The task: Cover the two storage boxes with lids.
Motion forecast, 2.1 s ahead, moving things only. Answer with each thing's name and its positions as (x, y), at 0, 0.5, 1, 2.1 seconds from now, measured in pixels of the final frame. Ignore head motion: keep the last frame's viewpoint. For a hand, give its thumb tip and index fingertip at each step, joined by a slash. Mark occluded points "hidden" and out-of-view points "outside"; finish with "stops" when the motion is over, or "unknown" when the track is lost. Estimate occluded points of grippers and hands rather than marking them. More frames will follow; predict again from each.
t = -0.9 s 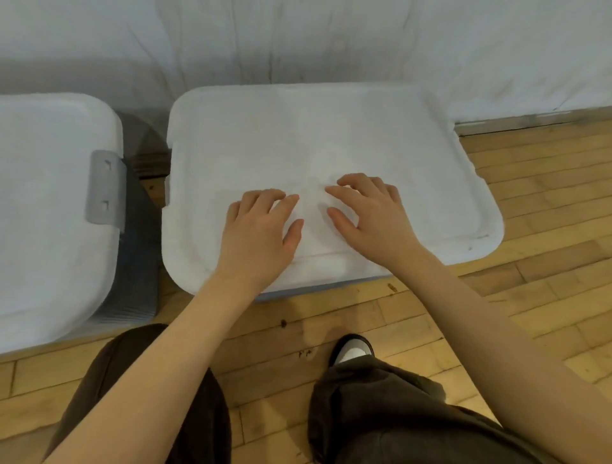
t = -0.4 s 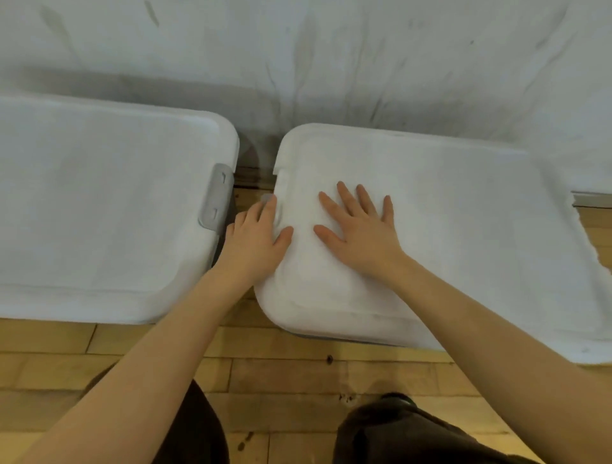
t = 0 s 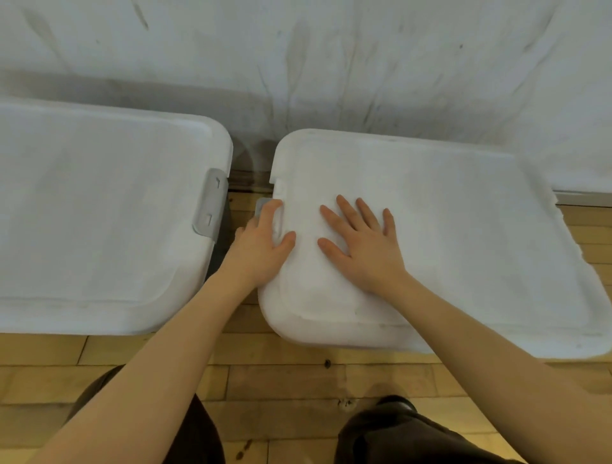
gray plastic box latch: (265, 212) (271, 197) (276, 198) (346, 192)
left hand: (295, 233)/(280, 199) (286, 222)/(264, 194) (285, 224)/(272, 197) (538, 235)/(527, 204)
right hand: (323, 238)/(325, 204) (323, 236)/(324, 204) (344, 229)/(342, 203) (549, 229)/(553, 221)

